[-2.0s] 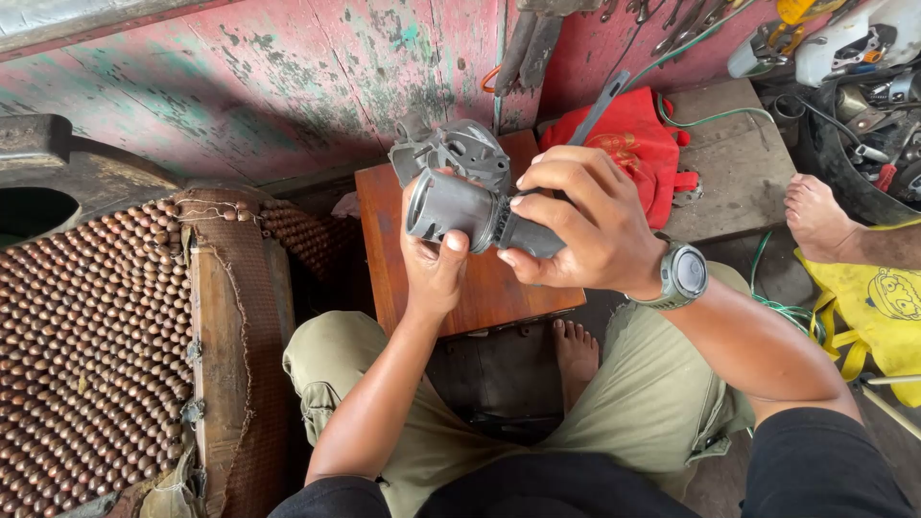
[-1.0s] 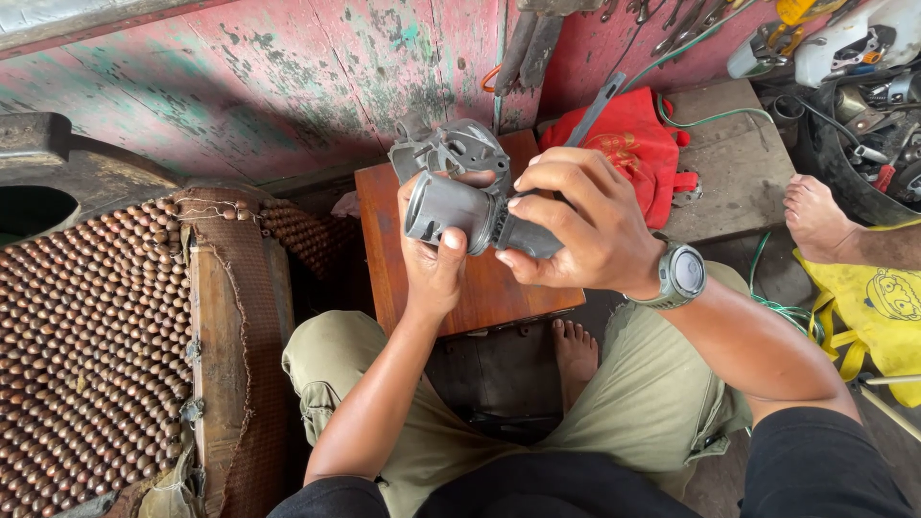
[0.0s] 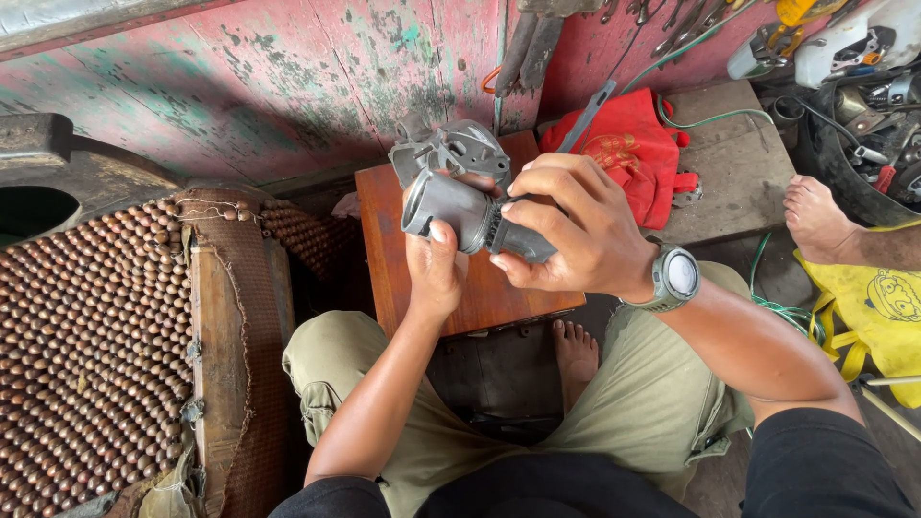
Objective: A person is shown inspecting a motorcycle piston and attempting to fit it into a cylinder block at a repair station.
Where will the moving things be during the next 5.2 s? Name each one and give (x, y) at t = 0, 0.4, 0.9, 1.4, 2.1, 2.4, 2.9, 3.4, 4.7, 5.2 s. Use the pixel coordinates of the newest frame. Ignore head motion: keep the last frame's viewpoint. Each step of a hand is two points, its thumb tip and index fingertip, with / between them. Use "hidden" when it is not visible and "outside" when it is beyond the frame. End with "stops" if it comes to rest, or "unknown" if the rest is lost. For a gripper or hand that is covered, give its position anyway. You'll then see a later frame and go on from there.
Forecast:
left hand: (435, 226)/(444, 170) (426, 240)/(422, 175) (409, 249)/(408, 167) (421, 245)/(419, 165) (421, 240)/(419, 167) (422, 237)/(420, 168) (426, 236)/(422, 170) (428, 235)/(422, 170) (443, 234)/(421, 169) (444, 230)/(419, 166)

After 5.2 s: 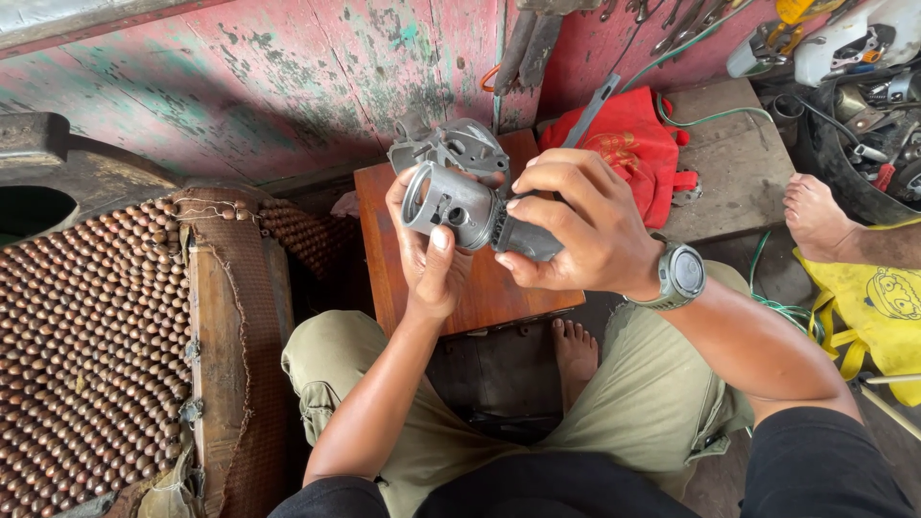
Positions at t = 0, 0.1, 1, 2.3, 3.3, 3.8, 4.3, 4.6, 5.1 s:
left hand: (443, 229)/(418, 165) (441, 228)/(416, 164) (436, 229)/(419, 164) (432, 230)/(426, 160) (428, 226)/(423, 151) (429, 217)/(402, 147) (440, 218)/(421, 155) (463, 228)/(420, 154) (460, 225)/(411, 153)

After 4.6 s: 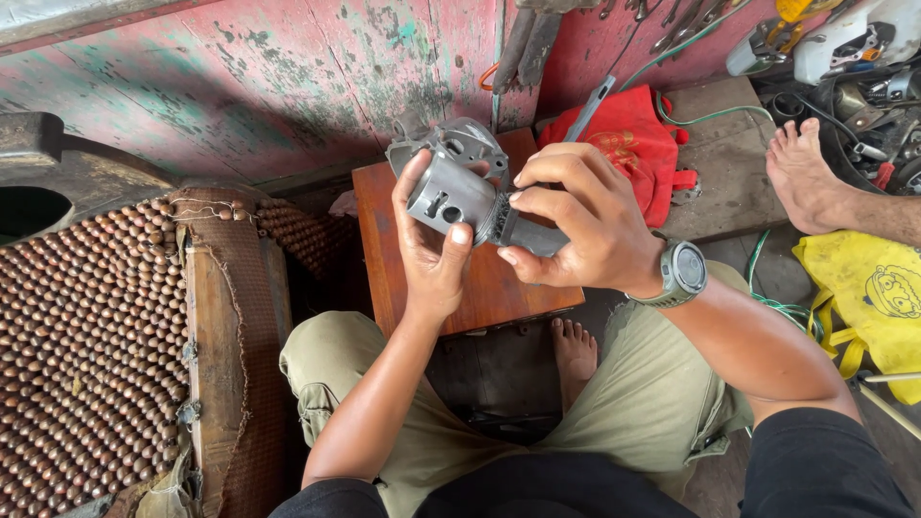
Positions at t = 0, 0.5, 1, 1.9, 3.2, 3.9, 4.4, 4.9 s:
left hand: (462, 228)/(419, 153) (459, 225)/(409, 152) (447, 221)/(412, 156) (445, 223)/(412, 157) (432, 218)/(412, 153) (429, 221)/(410, 152) (445, 219)/(422, 147) (441, 220)/(418, 155)

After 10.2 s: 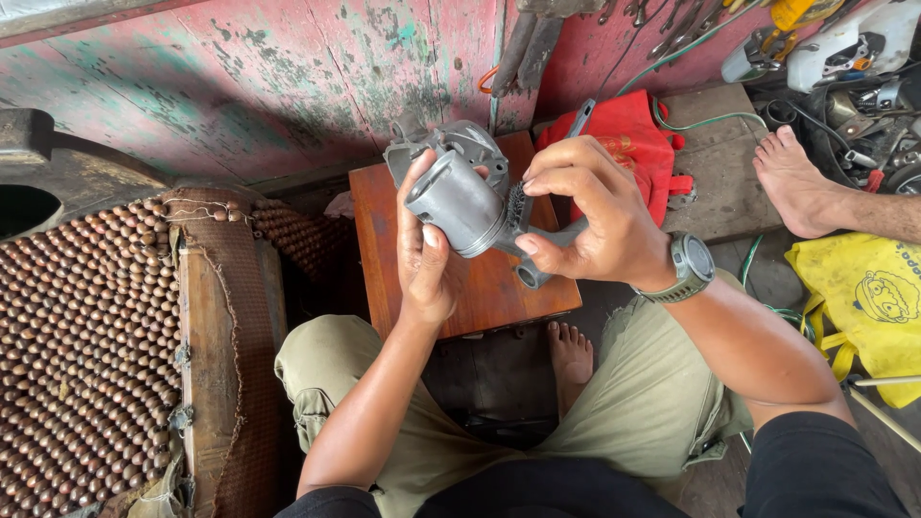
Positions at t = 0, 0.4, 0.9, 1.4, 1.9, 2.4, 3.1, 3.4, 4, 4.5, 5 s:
silver metal piston: (455, 204) (456, 204) (457, 207) (450, 203) (447, 198) (447, 185) (441, 187) (440, 186) (445, 195) (448, 199) (451, 205)
dark gray toothbrush: (517, 209) (518, 203) (518, 191) (513, 183) (506, 203) (499, 206) (519, 166) (484, 211) (485, 213) (488, 208) (496, 189)
left hand: (423, 234)/(419, 154) (426, 235)/(425, 156) (439, 234)/(420, 166) (430, 229)/(428, 183) (440, 228)/(404, 182) (459, 205)/(398, 173) (447, 194)/(410, 154) (443, 187)/(420, 166) (441, 194)/(430, 183) (431, 193)/(435, 173) (428, 205)/(433, 161)
right hand: (520, 234)/(525, 190) (523, 228)/(526, 185) (534, 201)/(522, 174) (517, 197)/(513, 170) (514, 214)/(499, 193) (510, 219)/(493, 188) (533, 196)/(542, 171) (509, 212)/(503, 195) (516, 201)/(507, 190) (517, 198)/(507, 187) (525, 185)/(507, 170)

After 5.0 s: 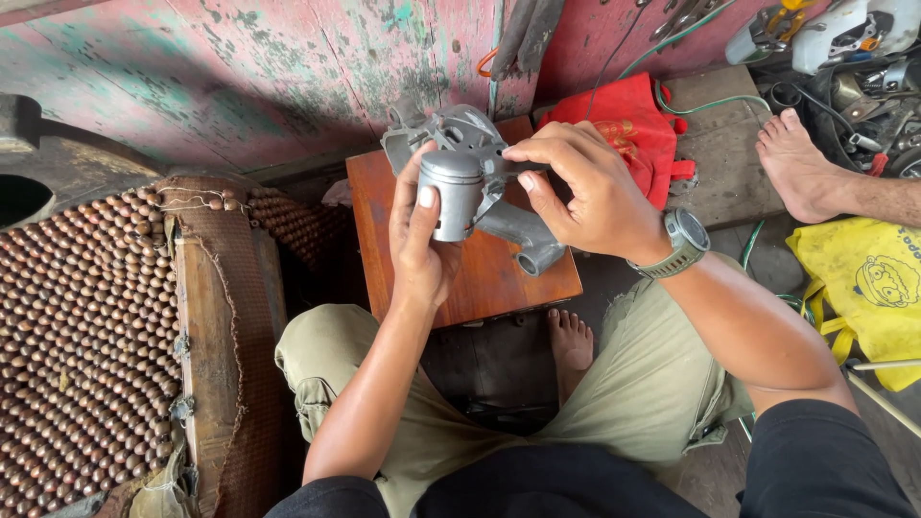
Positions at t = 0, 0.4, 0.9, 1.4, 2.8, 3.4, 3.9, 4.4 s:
silver metal piston: (450, 193) (456, 199) (465, 199) (469, 203) (482, 212) stops
dark gray toothbrush: (497, 176) (491, 175) (491, 179) (505, 181) (511, 194) (513, 191) (510, 193) (517, 187)
left hand: (427, 193)/(432, 147) (434, 194)/(446, 148) (446, 192)/(458, 147) (446, 201)/(459, 148) (453, 208)/(462, 158) (459, 212)/(470, 158) (453, 214)/(459, 162) (461, 218)/(458, 165)
right hand: (527, 172)/(508, 157) (508, 177)/(501, 160) (505, 168)/(508, 169) (525, 178)/(521, 177) (530, 187)/(524, 182) (534, 184)/(529, 181) (517, 204)/(526, 185) (512, 209)/(532, 178)

